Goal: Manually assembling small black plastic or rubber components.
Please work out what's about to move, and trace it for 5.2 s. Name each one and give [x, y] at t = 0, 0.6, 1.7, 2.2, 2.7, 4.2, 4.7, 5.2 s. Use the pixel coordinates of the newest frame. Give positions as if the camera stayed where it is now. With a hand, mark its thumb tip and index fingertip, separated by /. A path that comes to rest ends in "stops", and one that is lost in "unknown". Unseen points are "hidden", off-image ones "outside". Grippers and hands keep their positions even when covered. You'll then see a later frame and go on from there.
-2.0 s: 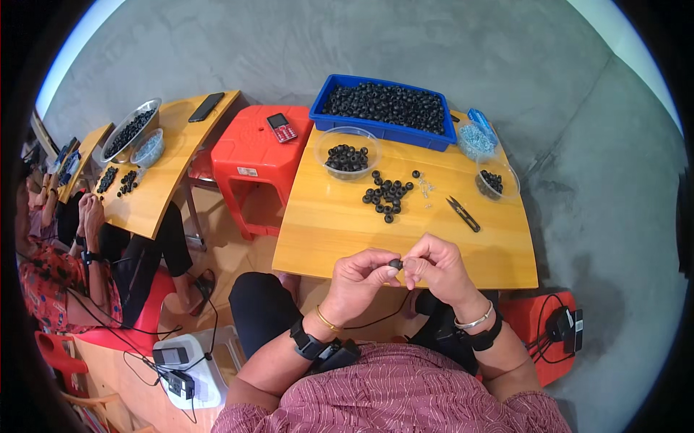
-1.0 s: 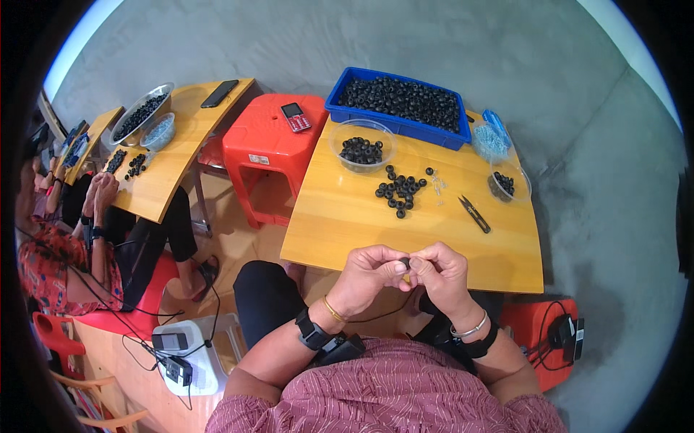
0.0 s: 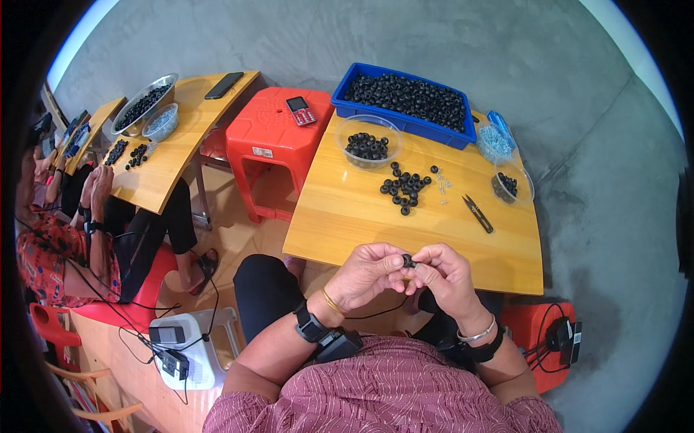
left hand: [398, 257]/[410, 256] [398, 255]/[410, 255] [402, 260]/[409, 258] [401, 264]/[409, 262] [407, 268]/[415, 266] [409, 271]/[414, 269] [400, 260]/[409, 265] [406, 263]/[409, 267]
right hand: [419, 266]/[416, 259] [425, 259]/[424, 254] [415, 265]/[418, 265] [419, 273]/[423, 270] [418, 283]/[410, 262] [411, 282]/[406, 262] stops

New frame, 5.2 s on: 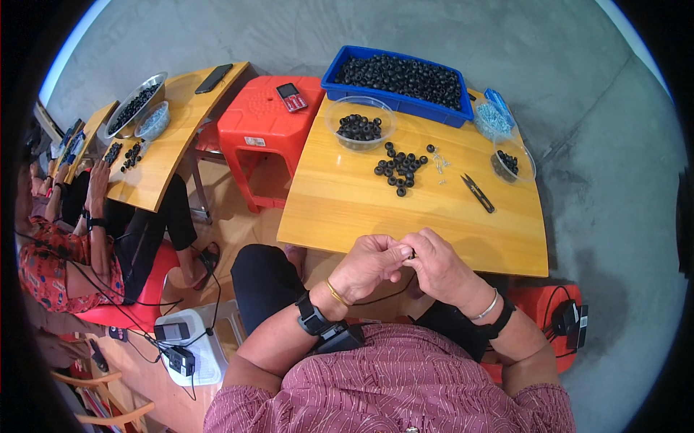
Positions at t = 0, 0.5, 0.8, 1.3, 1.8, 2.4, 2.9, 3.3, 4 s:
round black plastic cap: [411, 254] [409, 252] [408, 259] [410, 257] [411, 254] [402, 241] [406, 241] [409, 235] [392, 225]
left hand: [404, 246]/[407, 251] [432, 282]/[421, 219] [429, 299]/[422, 238] [433, 295]/[424, 236] [404, 244]/[412, 245] [404, 248]/[404, 244] [401, 242]/[400, 240] [405, 235]/[410, 239] [385, 225]/[392, 227]
right hand: [412, 261]/[409, 245] [398, 272]/[403, 244] [403, 273]/[406, 251] [407, 269]/[409, 245] [408, 263]/[407, 240] [409, 249]/[413, 244] [410, 247]/[411, 241] [423, 249]/[420, 240] [461, 204]/[456, 210]

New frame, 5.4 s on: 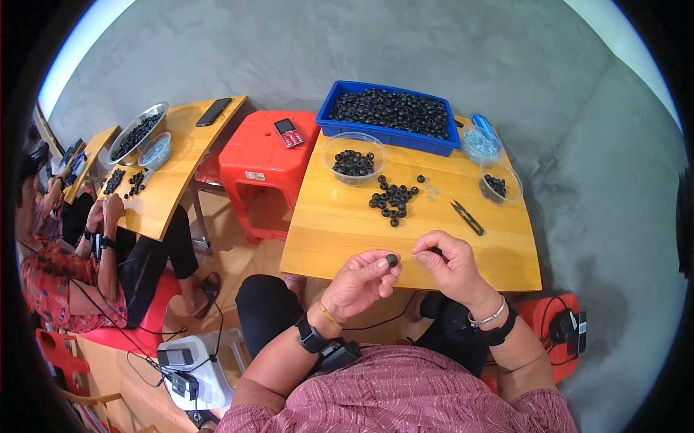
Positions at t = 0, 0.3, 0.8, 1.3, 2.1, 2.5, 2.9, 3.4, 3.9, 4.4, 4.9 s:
small black plastic insert: [436, 251] [429, 255] hidden hidden hidden [415, 256] [414, 262] [406, 261] [406, 262] [406, 262] [404, 268]
tiny clear plastic pin: [414, 257] [408, 258] [399, 265] hidden hidden hidden hidden hidden hidden hidden hidden
left hand: [384, 260]/[394, 257] [381, 256]/[392, 256] [390, 264]/[396, 263] [392, 273]/[398, 270] [386, 265]/[393, 262] [385, 264]/[394, 260] [388, 268]/[394, 261] [390, 267]/[397, 260] [393, 268]/[399, 259] [394, 269]/[398, 259] [394, 273]/[398, 264]
right hand: [418, 257]/[418, 253] [414, 259]/[414, 255] [404, 261]/[406, 260] [397, 269]/[396, 267] [441, 235]/[431, 245] [427, 248]/[403, 247] [423, 259]/[410, 258] [415, 256]/[410, 257] [416, 255]/[411, 257] [415, 256]/[410, 258] [413, 260]/[410, 262]

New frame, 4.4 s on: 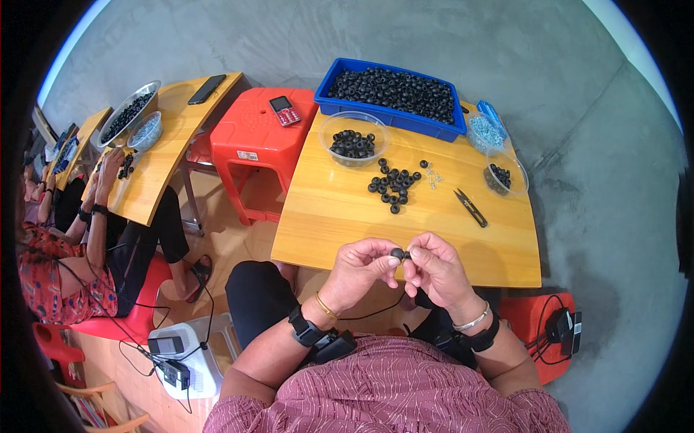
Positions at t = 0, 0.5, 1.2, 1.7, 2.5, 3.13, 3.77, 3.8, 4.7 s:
round black plastic cap: [397, 254] [397, 259] [397, 259] [390, 253] [381, 247] [391, 249] stops
left hand: [394, 261]/[398, 250] [394, 265]/[398, 255] [394, 265]/[398, 257] [389, 257]/[394, 254] [378, 251]/[380, 249] [386, 249]/[392, 249] stops
right hand: [417, 248]/[412, 250] [415, 253]/[412, 255] [411, 257]/[412, 258] [402, 253]/[404, 255] [389, 252]/[393, 250] [409, 239]/[405, 244] [403, 248]/[402, 244] [405, 248]/[404, 244] [402, 252]/[404, 251]

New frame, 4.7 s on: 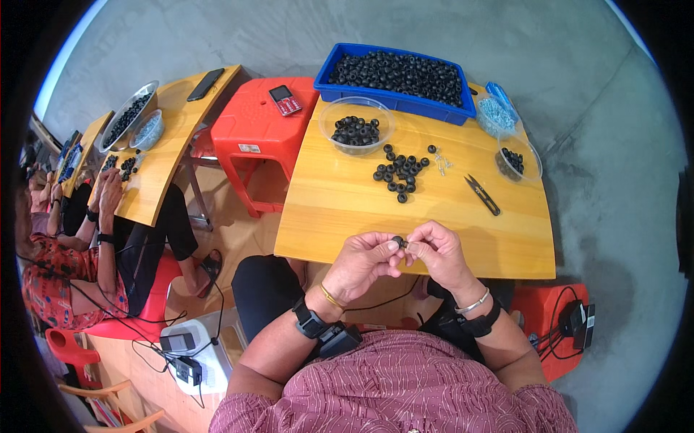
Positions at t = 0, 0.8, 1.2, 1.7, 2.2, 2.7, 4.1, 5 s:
right hand: [410, 244]/[412, 243] [406, 256]/[407, 258] [407, 254]/[412, 257] [406, 249]/[411, 243] [403, 252]/[410, 249] [408, 256]/[413, 256] [410, 249]/[410, 252] [421, 235]/[422, 228]

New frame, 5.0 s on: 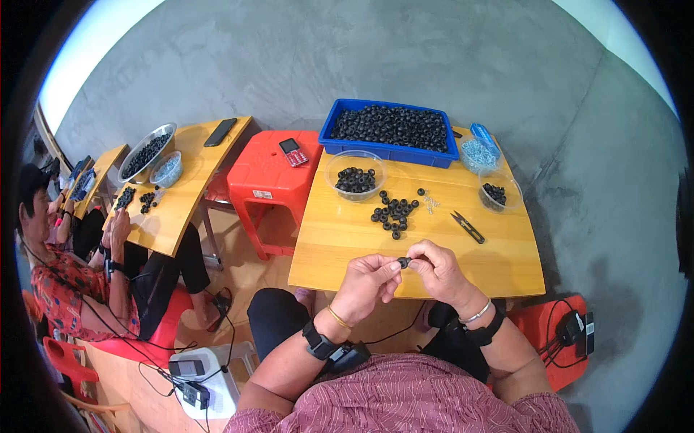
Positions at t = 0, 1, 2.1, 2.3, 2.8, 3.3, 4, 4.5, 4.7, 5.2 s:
round black plastic cap: [421, 192] [421, 192] [392, 273] [389, 274] [384, 272] [383, 264] [399, 277] [400, 276] stops
tiny clear plastic pin: hidden hidden hidden [413, 185] [416, 198] [419, 215] [416, 267] [415, 263] [413, 263] [406, 268]
left hand: [396, 263]/[399, 267] [385, 269]/[394, 267] [388, 269]/[395, 271] [385, 271]/[394, 270] [377, 266]/[389, 266] [376, 260]/[387, 256] [393, 279]/[400, 269] stops
right hand: [413, 262]/[413, 256] [443, 199]/[442, 194] [408, 256]/[405, 246] [445, 207]/[445, 204] [408, 185]/[407, 181] [424, 215]/[423, 213] [420, 267]/[413, 263] [421, 264]/[415, 260] [417, 263]/[412, 258] [415, 270]/[415, 265]

